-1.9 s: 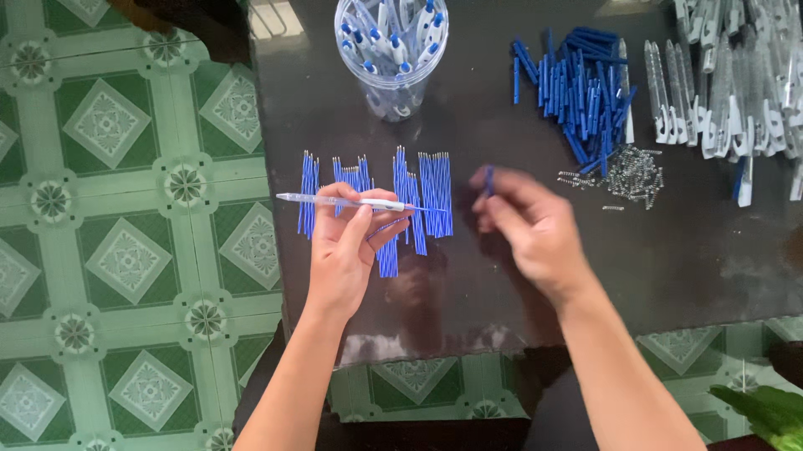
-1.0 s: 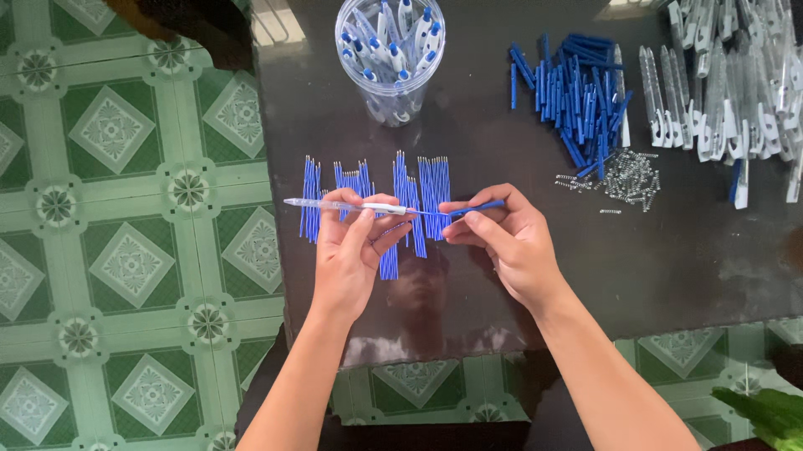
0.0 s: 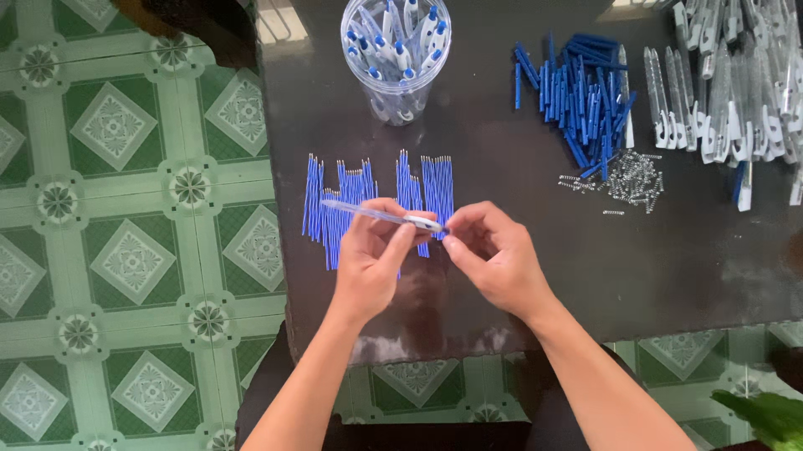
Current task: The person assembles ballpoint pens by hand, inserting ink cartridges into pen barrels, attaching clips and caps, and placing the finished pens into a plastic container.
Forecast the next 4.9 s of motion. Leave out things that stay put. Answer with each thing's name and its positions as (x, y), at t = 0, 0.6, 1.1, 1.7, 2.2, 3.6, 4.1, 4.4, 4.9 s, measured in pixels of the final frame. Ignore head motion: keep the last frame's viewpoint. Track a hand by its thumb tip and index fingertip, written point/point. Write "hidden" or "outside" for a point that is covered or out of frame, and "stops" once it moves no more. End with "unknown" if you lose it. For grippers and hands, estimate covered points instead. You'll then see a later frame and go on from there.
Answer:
clear pen barrel with white clip: (380, 215) (441, 207) (414, 48) hidden hidden hidden hidden hidden hidden
blue pen plunger cap: (440, 231) (507, 200) hidden hidden hidden hidden hidden hidden hidden
clear pen barrel with white clip: hidden hidden hidden (718, 102) (716, 106) (353, 211) (406, 231) stops
blue ink cartridge: hidden hidden hidden hidden hidden (438, 198) (460, 229) (440, 225) (441, 221)
left hand: (411, 226)/(405, 216) (441, 245)/(433, 221) (423, 234)/(426, 222) (412, 232)/(417, 226) (407, 229)/(413, 223) (346, 197)/(369, 195) (436, 244)/(428, 242) (424, 238)/(422, 236) (421, 231)/(428, 233)
right hand: (446, 240)/(446, 221) (484, 210)/(478, 198) (416, 64)/(416, 11) (712, 130)/(727, 120) (707, 140)/(723, 134) (446, 212)/(449, 210) (444, 240)/(446, 232) (497, 205)/(494, 191) (574, 178)/(573, 174)

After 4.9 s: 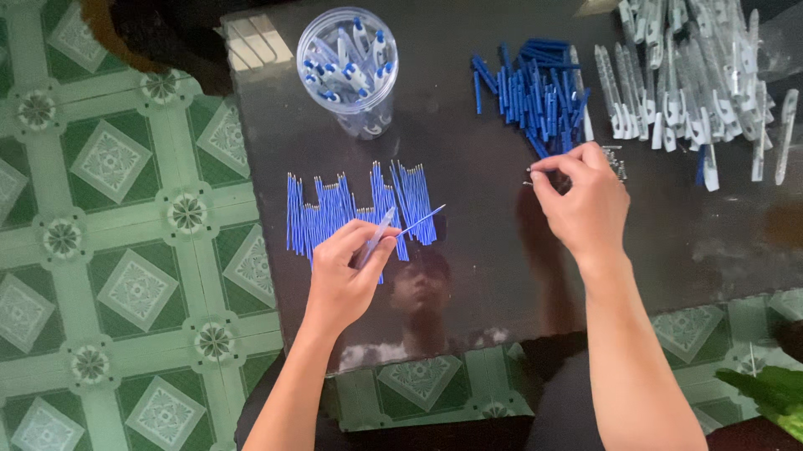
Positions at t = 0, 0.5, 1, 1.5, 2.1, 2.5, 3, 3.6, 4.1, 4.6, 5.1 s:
clear pen barrel with white clip: (375, 239) (409, 267) (427, 259) (433, 270) (430, 309) (422, 305) (417, 300) (422, 307) (393, 311) (378, 330) (382, 336)
blue ink cartridge: (409, 228) (432, 252) (453, 244) (462, 264) (450, 305) (448, 289) (436, 291) (443, 296) (418, 316) (408, 331) (417, 335)
small metal spring: (532, 170) (460, 216) (474, 219) (480, 239) (464, 284) (460, 265) (435, 267) (444, 274) hidden hidden hidden
blue pen plunger cap: hidden hidden hidden hidden hidden hidden hidden (576, 162) (474, 311) (453, 372) (451, 368)
left hand: (391, 240)/(398, 241) (419, 268)/(425, 275) (441, 258)/(446, 260) (447, 276)/(455, 276) (448, 312)/(448, 315) (443, 310)/(447, 303) (437, 306)/(441, 300) (442, 312)/(443, 310) (419, 317)/(420, 310) (405, 329)/(406, 323) (411, 335)/(412, 327)
right hand: (538, 176)/(537, 172) (481, 203)/(476, 195) (488, 208)/(486, 198) (496, 229)/(488, 223) (469, 276)/(467, 264) (452, 287)/(450, 277) (549, 201)/(537, 207) (579, 153)/(589, 153) (491, 317)/(488, 304) (454, 368)/(440, 332) (449, 370)/(447, 342)

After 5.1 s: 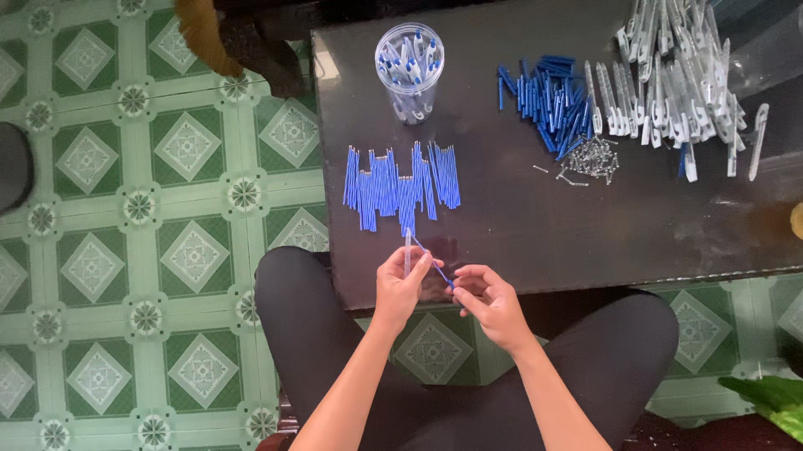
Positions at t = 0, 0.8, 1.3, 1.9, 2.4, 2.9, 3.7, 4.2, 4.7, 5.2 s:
clear pen barrel with white clip: (408, 256) (429, 269) (391, 227) (398, 226) (409, 234) (412, 252) (474, 142) hidden hidden hidden
blue ink cartridge: (433, 262) (449, 269) (440, 278) (437, 276) (432, 270) (416, 256) hidden hidden hidden hidden
blue pen plunger cap: (457, 292) (459, 290) (448, 301) (448, 301) (447, 297) (448, 287) (516, 144) hidden hidden hidden
left hand: (429, 257)/(430, 253) (455, 284)/(450, 277) (386, 223)/(401, 205) (392, 223)/(406, 200) (405, 234)/(421, 209) (405, 250)/(420, 233) (442, 267)/(445, 246) stops
right hand: (456, 292)/(455, 273) (456, 295)/(457, 277) (448, 303)/(446, 290) (449, 304)/(445, 291) (450, 304)/(445, 292) (453, 295)/(456, 277) (492, 145)/(481, 129) (529, 88)/(521, 84) (613, 122)/(610, 128) (612, 125)/(607, 126)

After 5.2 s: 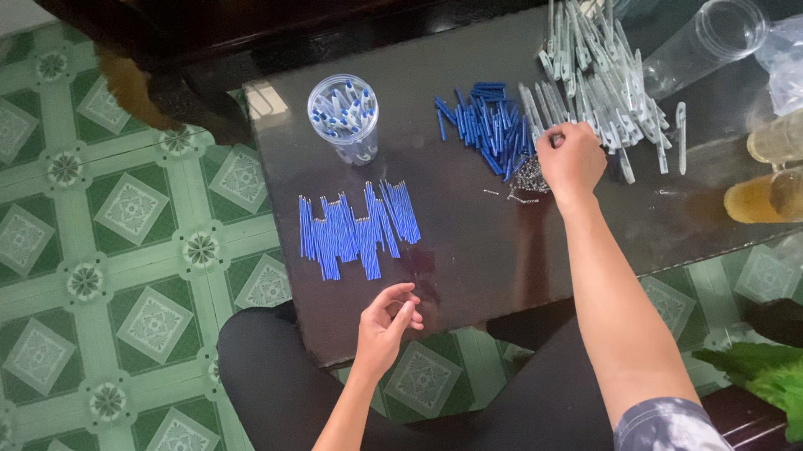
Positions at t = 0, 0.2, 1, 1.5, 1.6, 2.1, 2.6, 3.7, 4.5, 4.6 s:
clear pen barrel with white clip: (547, 114) (548, 109) (390, 281) (389, 281) (390, 281) (398, 290) (393, 286) (402, 290) (362, 258) (363, 260)
blue ink cartridge: hidden hidden hidden (422, 206) (435, 218) (438, 324) (420, 273) (423, 281) (415, 309) (417, 308)
small metal spring: hidden hidden hidden hidden hidden hidden hidden (438, 262) (401, 288) (404, 286)
left hand: (412, 304)/(415, 288) (412, 302)/(416, 286) (395, 280)/(406, 282) (395, 278)/(405, 278) (394, 278)/(406, 276) (397, 289)/(413, 306) (418, 283)/(401, 310) (424, 285)/(405, 313) (360, 257)/(370, 244) (360, 258)/(370, 244)
right hand: (550, 139)/(546, 140) (558, 135)/(553, 138) (409, 199)/(413, 194) (416, 196)/(422, 195) (428, 203)/(432, 199) (446, 308)/(443, 301) (490, 200)/(493, 191) (443, 262)/(441, 258) (413, 306)/(408, 301) (416, 303)/(410, 298)

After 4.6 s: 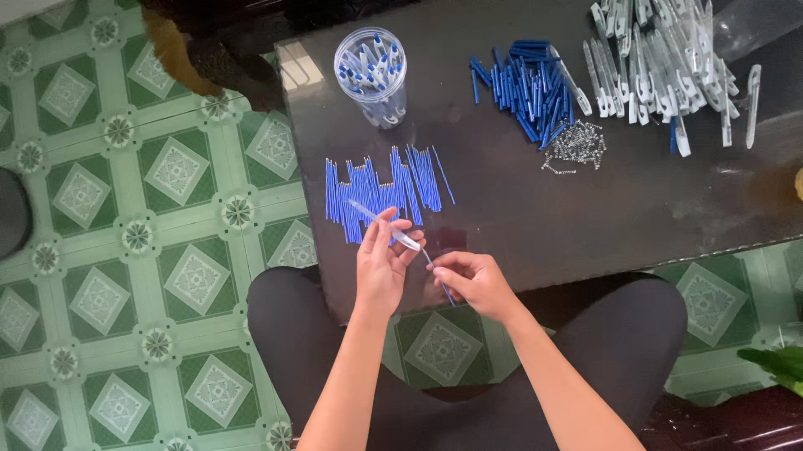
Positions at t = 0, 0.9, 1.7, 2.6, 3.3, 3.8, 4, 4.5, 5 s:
clear pen barrel with white clip: (385, 225) (405, 246) (391, 246) (384, 244) (395, 245) (409, 251) (432, 261) (408, 251) (408, 249)
blue ink cartridge: (437, 277) (432, 256) (418, 254) (412, 252) (420, 259) (418, 255) hidden hidden hidden
blue pen plunger cap: hidden hidden (473, 212) (467, 278) (459, 272) (461, 274) (474, 276) (453, 262) (454, 260)
left hand: (383, 222)/(393, 210) (404, 245)/(413, 240) (387, 244)/(397, 240) (378, 243)/(390, 240) (392, 244)/(403, 241) (407, 250)/(415, 246) (432, 256)/(438, 253) (410, 248)/(419, 243) (411, 249)/(422, 243)
right hand: (436, 272)/(430, 266) (507, 171)/(493, 177) (482, 223)/(485, 220) (467, 271)/(454, 259) (462, 274)/(457, 257) (472, 250)/(457, 244) (482, 245)/(466, 232) (459, 257)/(453, 272) (457, 259)/(452, 263)

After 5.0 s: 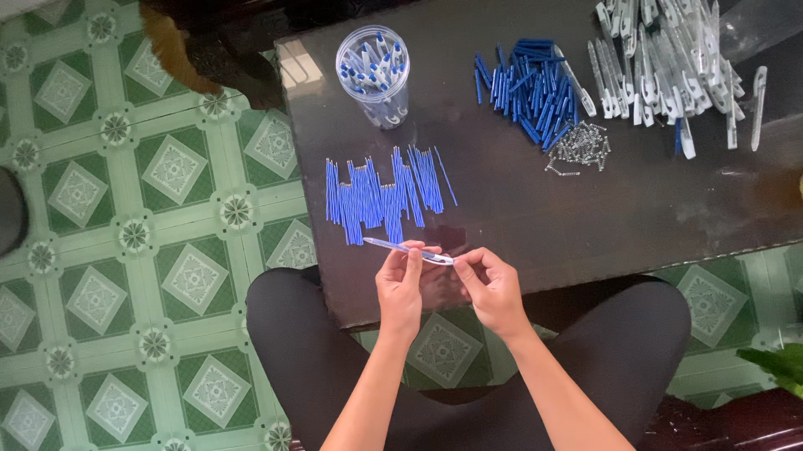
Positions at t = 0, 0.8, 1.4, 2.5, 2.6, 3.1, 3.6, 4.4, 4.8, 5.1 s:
blue pen plunger cap: (454, 262) (453, 261) (455, 265) (452, 271) (452, 272) (455, 272) (456, 276) (457, 281) (457, 285) (456, 287)
left hand: (411, 250)/(422, 244) (412, 249)/(423, 242) (413, 248)/(427, 242) (418, 248)/(430, 246) (419, 248)/(431, 247) (403, 249)/(420, 239) (400, 251)/(416, 248) (411, 255)/(427, 256) stops
right hand: (458, 261)/(453, 265) (458, 259)/(453, 264) (458, 258)/(451, 274) (454, 268)/(454, 278) (453, 270)/(453, 279) (457, 274)/(457, 275) (457, 280)/(460, 277) (463, 275)/(459, 291) (457, 285)/(457, 290) (447, 292)/(452, 276)

